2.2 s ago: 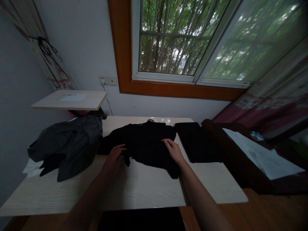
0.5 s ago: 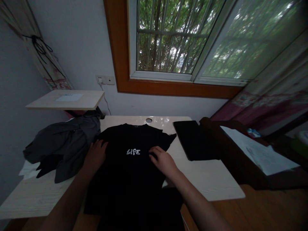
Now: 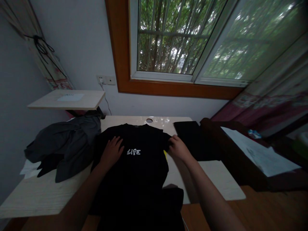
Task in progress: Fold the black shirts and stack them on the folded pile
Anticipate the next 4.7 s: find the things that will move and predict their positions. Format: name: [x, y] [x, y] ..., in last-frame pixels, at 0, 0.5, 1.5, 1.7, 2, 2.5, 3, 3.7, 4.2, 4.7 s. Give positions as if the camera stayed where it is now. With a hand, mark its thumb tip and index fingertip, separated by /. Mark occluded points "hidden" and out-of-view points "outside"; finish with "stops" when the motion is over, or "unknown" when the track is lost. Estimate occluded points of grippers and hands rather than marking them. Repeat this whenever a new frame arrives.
black T-shirt with white LIFE print: [133, 171] [135, 171] [135, 170] [135, 170] [135, 171] [136, 177] [137, 177] [135, 169] [135, 169] [131, 168]
left hand: [123, 147]/[123, 140] [124, 153]/[124, 145] [121, 135]/[121, 130] [120, 137]/[120, 131] [117, 141]/[117, 134] [118, 147]/[118, 140] [120, 142]/[118, 135] [127, 133]/[124, 127] [121, 132]/[118, 126] [116, 131]/[114, 125]
right hand: [172, 145]/[168, 144] [185, 148]/[181, 148] [151, 134]/[150, 129] [154, 135]/[152, 130] [158, 137]/[156, 132] [162, 143]/[160, 137] [160, 139]/[160, 133] [141, 134]/[144, 127] [157, 131]/[158, 125] [169, 135]/[172, 133]

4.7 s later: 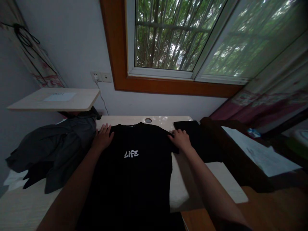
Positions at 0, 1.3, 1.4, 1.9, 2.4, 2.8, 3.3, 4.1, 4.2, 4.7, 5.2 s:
left hand: [113, 133]/[111, 126] [155, 153]/[158, 147] [159, 154]/[162, 148] [149, 140]/[152, 137] [149, 144]/[148, 132] [142, 143]/[145, 136] [143, 144]/[147, 141] [144, 146]/[146, 140] [144, 147]/[146, 140] [127, 142]/[127, 134] [121, 142]/[120, 135]
right hand: [169, 136]/[173, 134] [175, 140]/[179, 130] [178, 137]/[181, 128] [166, 143]/[162, 134] [173, 158]/[168, 150] [171, 156]/[168, 154] [168, 160]/[161, 154] [158, 146]/[154, 140] [153, 143]/[151, 136] [151, 140]/[151, 133] [158, 138]/[160, 136]

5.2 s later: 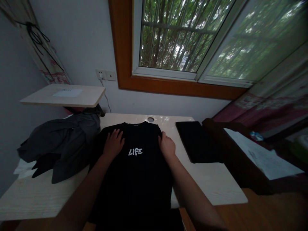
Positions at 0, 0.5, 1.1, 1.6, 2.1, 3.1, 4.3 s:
black T-shirt with white LIFE print: [134, 171] [147, 168] [145, 166] stops
left hand: [124, 139]/[124, 132] [137, 139]/[136, 132] [132, 131]/[131, 125] [132, 129]/[130, 122] [141, 131]/[141, 124] [133, 130]/[132, 122] [103, 134]/[105, 126]
right hand: [160, 137]/[162, 135] [170, 136]/[172, 133] [147, 130]/[147, 126] [147, 130]/[148, 124] [147, 130]/[148, 124] [158, 139]/[161, 131] [162, 138]/[161, 132]

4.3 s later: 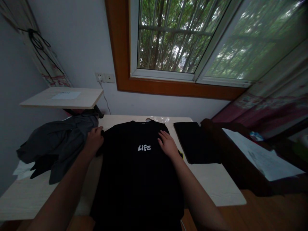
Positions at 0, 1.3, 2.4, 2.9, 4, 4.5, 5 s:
left hand: [101, 136]/[103, 127] [124, 150]/[131, 142] [106, 157]/[111, 153] [105, 159]/[110, 156] [104, 157]/[105, 157] [104, 158]/[104, 157] [115, 153]/[120, 148]
right hand: [159, 139]/[159, 133] [159, 139]/[158, 134] [131, 143]/[132, 140] [139, 145]/[140, 147] [120, 126]/[119, 127] [126, 133]/[124, 128] [156, 142]/[154, 133]

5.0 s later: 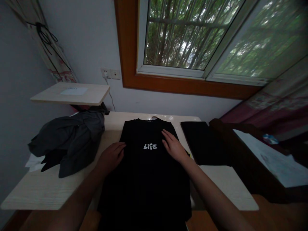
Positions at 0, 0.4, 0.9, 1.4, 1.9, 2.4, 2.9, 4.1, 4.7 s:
black T-shirt with white LIFE print: [148, 165] [148, 165] [147, 164] [146, 161] [146, 160] [147, 161] [147, 161] [146, 162] [142, 160]
left hand: [122, 151]/[127, 145] [138, 135]/[135, 128] [135, 131]/[133, 124] [134, 127]/[132, 121] [135, 128]/[137, 123] [138, 127]/[137, 120] [138, 127]/[137, 120] [117, 142]/[121, 134] [116, 140]/[119, 135]
right hand: [163, 141]/[161, 132] [169, 144]/[169, 137] [164, 131]/[164, 126] [164, 127]/[166, 122] [160, 129]/[160, 123] [158, 128]/[160, 122] [164, 139]/[165, 131] [174, 143]/[174, 135] [169, 138]/[167, 132]

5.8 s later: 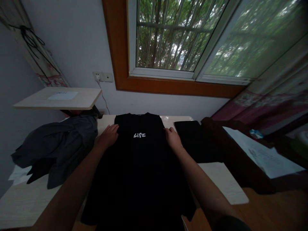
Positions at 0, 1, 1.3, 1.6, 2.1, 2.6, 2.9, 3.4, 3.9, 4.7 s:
black T-shirt with white LIFE print: [139, 155] [139, 151] [138, 152] [138, 152] [138, 154] [138, 155] [139, 155] [138, 154] [138, 147] [138, 144]
left hand: [116, 133]/[119, 126] [132, 130]/[135, 123] [134, 138]/[137, 130] [125, 146]/[128, 138] [113, 155]/[117, 145] [105, 154]/[108, 145] [109, 141]/[109, 136] [109, 139]/[110, 135] [111, 131]/[112, 128] [110, 136]/[111, 130]
right hand: [166, 132]/[164, 129] [145, 130]/[145, 123] [144, 138]/[143, 130] [155, 144]/[153, 137] [170, 151]/[168, 143] [170, 148]/[170, 141] [166, 140]/[167, 134] [167, 138]/[167, 133] [165, 131]/[165, 126] [167, 135]/[166, 129]

